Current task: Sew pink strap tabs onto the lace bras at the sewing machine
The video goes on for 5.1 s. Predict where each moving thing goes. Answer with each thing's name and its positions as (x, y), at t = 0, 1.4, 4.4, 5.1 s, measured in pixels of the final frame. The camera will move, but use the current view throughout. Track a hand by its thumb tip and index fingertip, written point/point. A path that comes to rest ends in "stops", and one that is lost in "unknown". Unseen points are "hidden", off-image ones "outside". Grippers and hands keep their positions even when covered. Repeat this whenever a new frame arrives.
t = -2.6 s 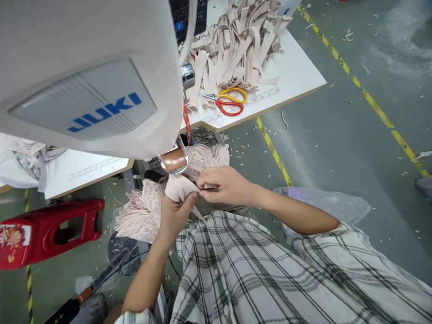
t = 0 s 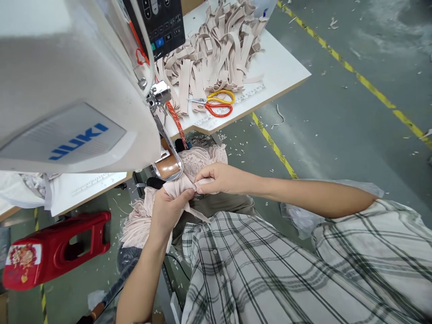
pink lace bra: (189, 176) (163, 176) (178, 169) (174, 170)
left hand: (195, 189)/(192, 194) (172, 192)/(169, 170) (177, 180)/(166, 160) (176, 184)/(156, 166)
right hand: (197, 190)/(195, 191) (168, 167)/(165, 165) unknown

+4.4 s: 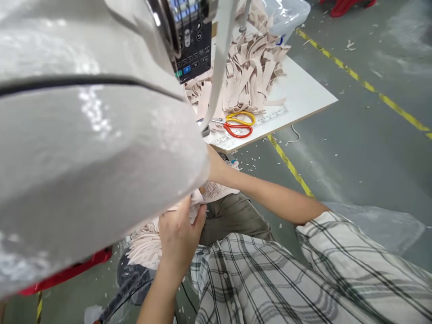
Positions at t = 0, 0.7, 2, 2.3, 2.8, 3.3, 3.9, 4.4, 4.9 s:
red and yellow handled scissors: (234, 124) (234, 124) (234, 124) (234, 124) (234, 124) (245, 135) (240, 225) (243, 235) (221, 235)
pink lace bra: (200, 194) (196, 195) (217, 202) (214, 201) (205, 205) (203, 212) (214, 207) (208, 214) (205, 214)
left hand: (199, 206)/(189, 184) (197, 209)/(178, 189) (217, 223)/(217, 231) (206, 223)/(212, 234) (183, 222)/(183, 234) (188, 217)/(194, 220) (205, 216)/(209, 228) (197, 222)/(199, 233) (193, 220)/(197, 229)

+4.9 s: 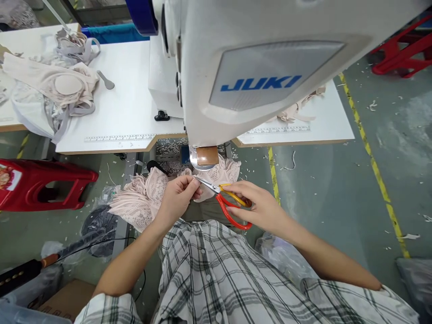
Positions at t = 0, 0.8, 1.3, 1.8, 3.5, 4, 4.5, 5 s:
red and yellow handled scissors: (224, 197) (272, 122) stops
pink lace bra: (213, 178) (218, 176) (228, 176) (204, 170) (203, 164) (207, 161) stops
left hand: (200, 179)/(199, 189) (209, 182)/(211, 190) (225, 210)/(224, 187) (223, 210)/(205, 166) (206, 179)/(198, 152) (205, 180)/(197, 154) (205, 178)/(197, 154) (204, 177)/(195, 152)
right hand: (231, 206)/(221, 190) (237, 163)/(236, 148) (252, 161)/(249, 167) (222, 152)/(226, 154) unknown

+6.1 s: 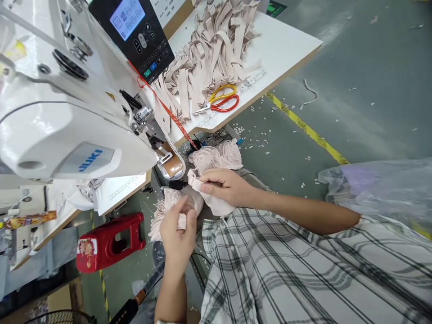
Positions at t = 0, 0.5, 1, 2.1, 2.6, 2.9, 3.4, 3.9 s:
pink lace bra: (206, 174) (212, 196) (216, 229) (203, 218) (200, 194) (207, 189) (182, 194) (170, 180)
left hand: (193, 211)/(188, 195) (201, 231)/(208, 236) (208, 267)/(224, 280) (201, 256)/(210, 266) (195, 224)/(193, 222) (203, 218)/(196, 198) (172, 252)/(165, 200) (191, 190)/(172, 172)
right hand: (199, 188)/(202, 194) (219, 225)/(222, 222) (229, 265)/(231, 260) (214, 244)/(216, 244) (201, 222)/(202, 219) (197, 174)/(202, 182) (177, 184)/(179, 189) (174, 162)/(175, 158)

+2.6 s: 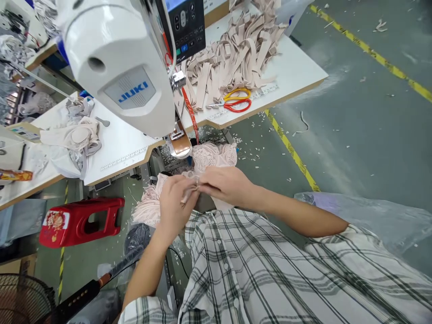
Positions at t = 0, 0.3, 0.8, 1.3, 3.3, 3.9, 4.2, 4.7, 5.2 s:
pink lace bra: (206, 164) (211, 164) (191, 158) (175, 151) (180, 148) stops
left hand: (194, 191)/(194, 187) (201, 188)/(197, 172) (172, 206)/(170, 165) (193, 165)/(180, 143) (185, 160)/(175, 140) (185, 158)/(173, 140) (183, 159)/(172, 141) (181, 158)/(168, 142) (192, 165)/(170, 144)
right hand: (201, 189)/(202, 187) (206, 148)/(207, 158) (191, 146)/(189, 153) (184, 134)/(185, 132) (175, 120)/(176, 121) (176, 122)/(177, 121) (181, 120)/(181, 118) (186, 129)/(187, 129) (188, 146)/(191, 142)

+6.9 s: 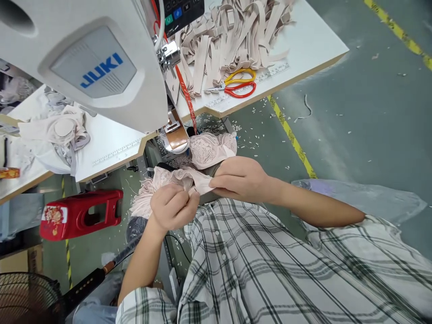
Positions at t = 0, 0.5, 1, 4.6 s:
pink lace bra: (200, 165) (199, 163) (199, 159) (224, 163)
left hand: (194, 192)/(198, 201) (192, 192)/(195, 203) (194, 181)/(192, 180) (203, 157)/(207, 151)
right hand: (212, 187)/(213, 190) (207, 188)/(209, 188) (197, 178)/(198, 178) outside

